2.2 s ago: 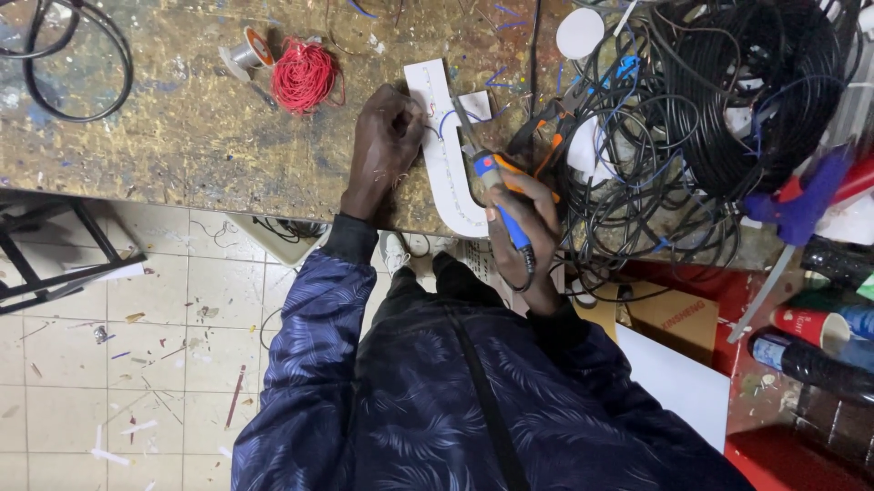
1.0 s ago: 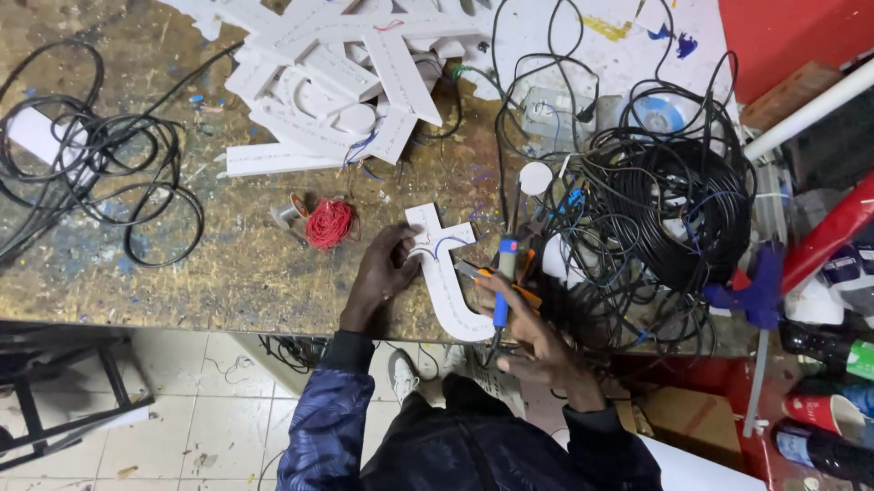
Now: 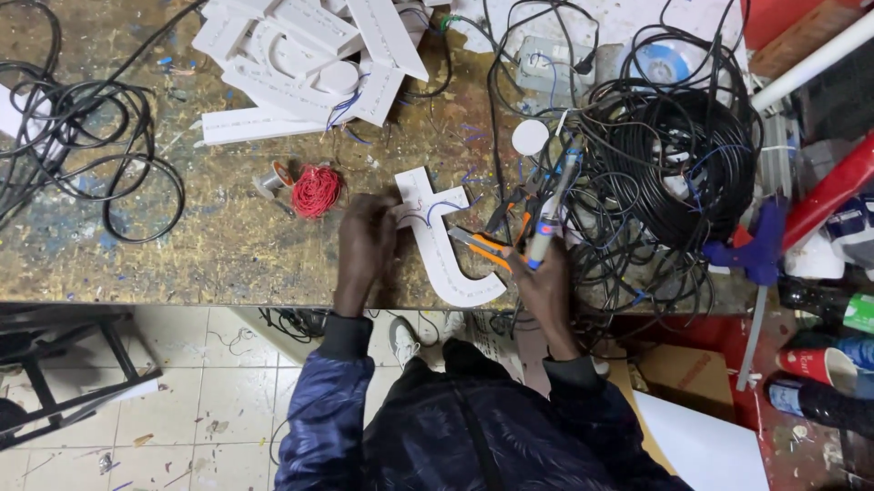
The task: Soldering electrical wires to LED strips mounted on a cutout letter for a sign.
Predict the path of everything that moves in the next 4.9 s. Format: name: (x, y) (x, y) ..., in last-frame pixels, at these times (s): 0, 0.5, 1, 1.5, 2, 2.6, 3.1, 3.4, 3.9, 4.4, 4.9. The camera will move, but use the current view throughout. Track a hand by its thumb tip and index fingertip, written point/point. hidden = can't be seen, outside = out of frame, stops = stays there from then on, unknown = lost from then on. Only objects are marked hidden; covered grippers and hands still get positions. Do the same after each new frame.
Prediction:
blue and grey soldering iron: (546, 230) (518, 241) (513, 227) (490, 218) stops
orange utility knife: (486, 248) (492, 244) (483, 229) (459, 224) (448, 217) (445, 226) (442, 226) (441, 228) (442, 230) (438, 228) (440, 236)
left hand: (394, 214)/(395, 204) (409, 215)/(408, 213) (415, 216)/(417, 212) (413, 214)/(414, 211) (413, 211)/(413, 212) (415, 207)/(415, 207) (414, 208)/(415, 207) stops
right hand: (508, 252)/(526, 254) (501, 266)/(513, 248) (473, 266)/(491, 247) (458, 255)/(464, 236) (456, 254)/(460, 234) (455, 254)/(461, 236) (453, 252)/(461, 238) (452, 255)/(460, 240) (452, 256)/(465, 245) (444, 254)/(461, 245) (448, 257)/(457, 243)

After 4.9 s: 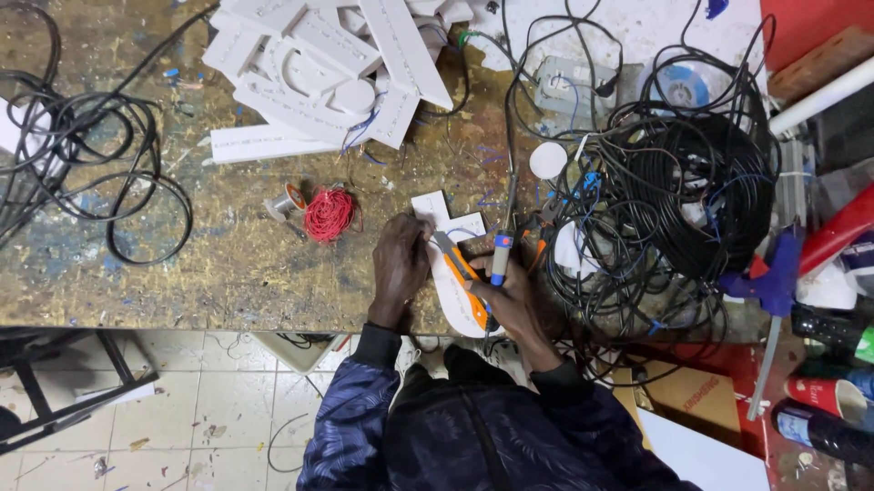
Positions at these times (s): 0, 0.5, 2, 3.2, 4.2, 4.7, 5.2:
blue and grey soldering iron: (503, 243) (493, 251) (490, 253) (487, 254) (487, 252) (481, 254) (479, 253)
right hand: (462, 284)/(472, 267) (456, 288)/(465, 272) (450, 286)/(460, 276) (450, 290)/(461, 276) (450, 287)/(461, 277) (451, 289)/(461, 281) (451, 291)/(463, 285)

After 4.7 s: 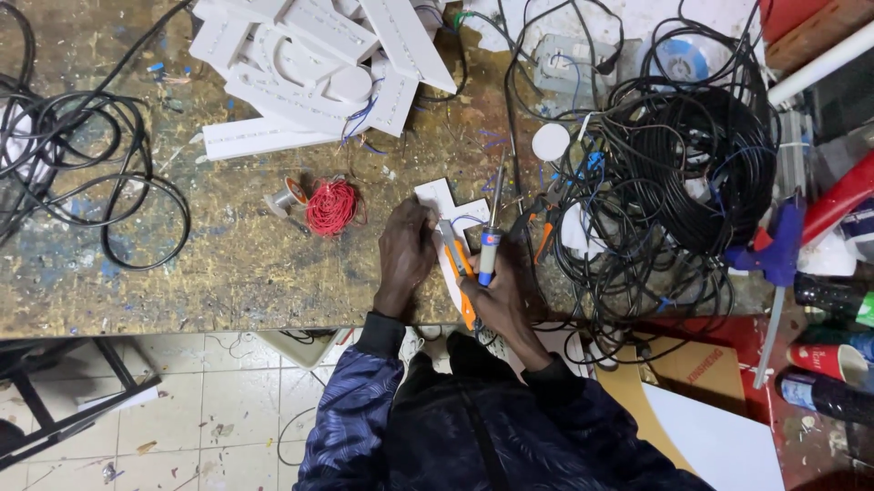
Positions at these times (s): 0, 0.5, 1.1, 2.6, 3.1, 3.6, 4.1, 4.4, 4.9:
blue and grey soldering iron: (489, 241) (487, 241) (518, 240) (547, 171) (537, 165) (536, 164) (530, 181) (469, 221) (458, 227)
orange utility knife: (459, 270) (458, 272) (474, 263) (507, 202) (497, 200) stops
bundle of red wire: (330, 207) (330, 207) (330, 207) (330, 207) (330, 207) (330, 207) (328, 205) (331, 208) (362, 241)
left hand: (434, 222)/(433, 223) (433, 222)/(433, 224) (414, 211)/(418, 214) (448, 216)/(437, 222) (446, 217)/(430, 221) (446, 211)/(437, 217) (343, 230)/(327, 214) (345, 230)/(321, 195) (340, 246)/(353, 238)
right hand: (460, 279)/(469, 270) (461, 280)/(472, 274) (476, 270)/(487, 260) (512, 199)/(529, 201) (507, 198)/(520, 190) (506, 202)/(512, 187) (501, 203)/(513, 205) (445, 243)/(452, 246) (418, 254)/(426, 250)

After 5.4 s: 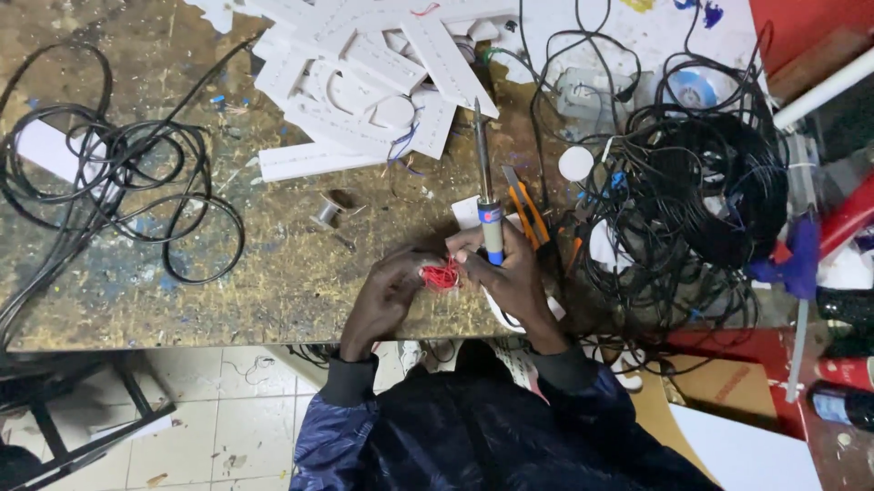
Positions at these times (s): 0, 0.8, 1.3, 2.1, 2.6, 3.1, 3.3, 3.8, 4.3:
blue and grey soldering iron: (490, 215) (505, 212) (526, 220) (468, 216) (515, 224) (491, 227) (496, 229) (493, 232) (496, 237)
bundle of red wire: (438, 274) (410, 264) (463, 289) (414, 254) (428, 265) (443, 276) (443, 281) (433, 276) hidden
left hand: (428, 271)/(442, 268) (394, 249)/(406, 251) (470, 263)/(465, 251) (425, 259)/(422, 236) (445, 250)/(441, 258) (452, 262)/(443, 270) (452, 262)/(449, 265) stops
right hand: (460, 250)/(468, 243) (466, 236)/(476, 235) (476, 245)/(476, 241) (426, 246)/(435, 242) (470, 247)/(472, 239) (464, 254)/(470, 249) (466, 255)/(470, 249) stops

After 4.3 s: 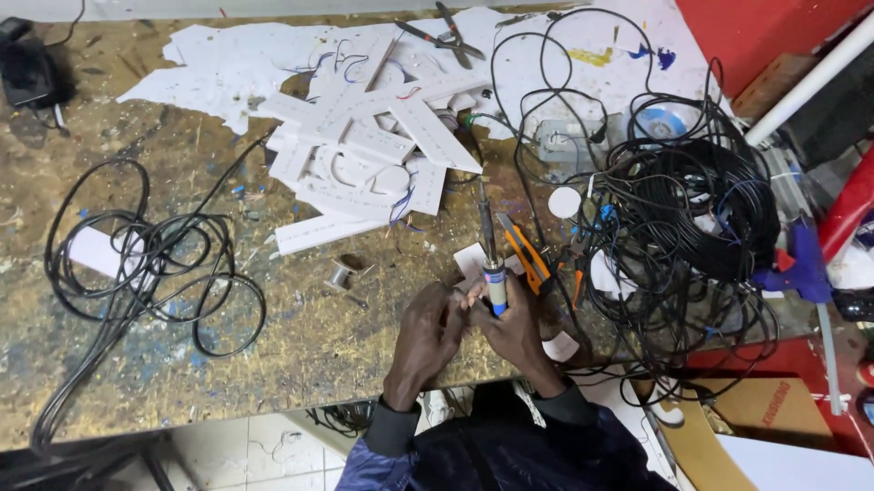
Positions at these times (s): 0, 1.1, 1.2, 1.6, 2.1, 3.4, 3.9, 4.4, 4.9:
blue and grey soldering iron: (494, 276) (515, 267) (505, 269) (575, 249) (565, 262) (567, 238) (555, 238) stops
bundle of red wire: hidden (463, 314) (454, 319) (418, 326) hidden (450, 306) stops
left hand: (461, 303)/(458, 311) (452, 299)/(452, 302) (455, 300)/(456, 303) (422, 298)/(425, 299) (454, 282)/(455, 282) (489, 271)/(487, 279) stops
right hand: (471, 301)/(474, 294) (495, 285)/(499, 285) (490, 292)/(497, 290) (565, 279)/(592, 245) (573, 305)/(554, 271) (600, 229)/(579, 232) (589, 225)/(567, 231) (578, 219)/(559, 225) (577, 220)/(558, 228)

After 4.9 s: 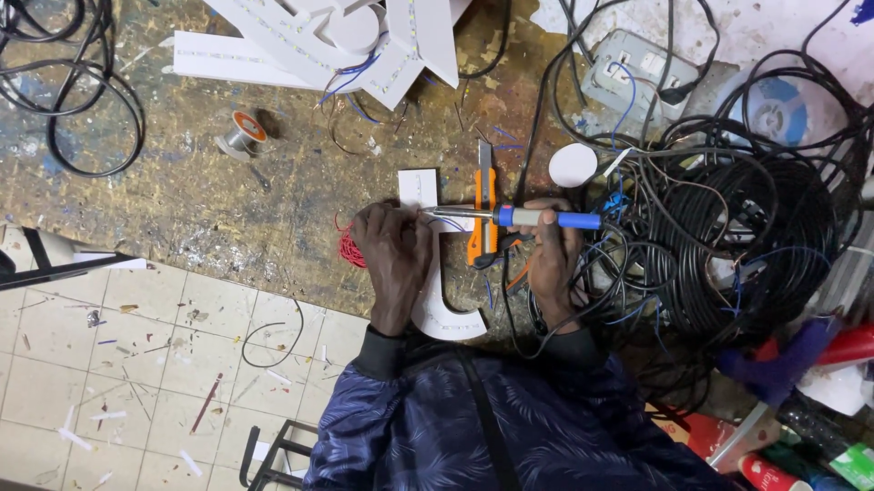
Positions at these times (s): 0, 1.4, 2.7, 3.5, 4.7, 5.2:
blue and grey soldering iron: (507, 215) (513, 211) (512, 210) (527, 202) (535, 239) (461, 198)
left hand: (421, 219)/(414, 225) (422, 225)/(414, 224) (423, 227)/(413, 226) (397, 238)/(399, 227) (409, 225)/(407, 221) (408, 225)/(405, 216)
right hand: (550, 214)/(527, 208) (559, 211)/(534, 202) (558, 214)/(533, 202) (580, 211)/(545, 203) (464, 275)/(471, 277) (413, 231)/(411, 235)

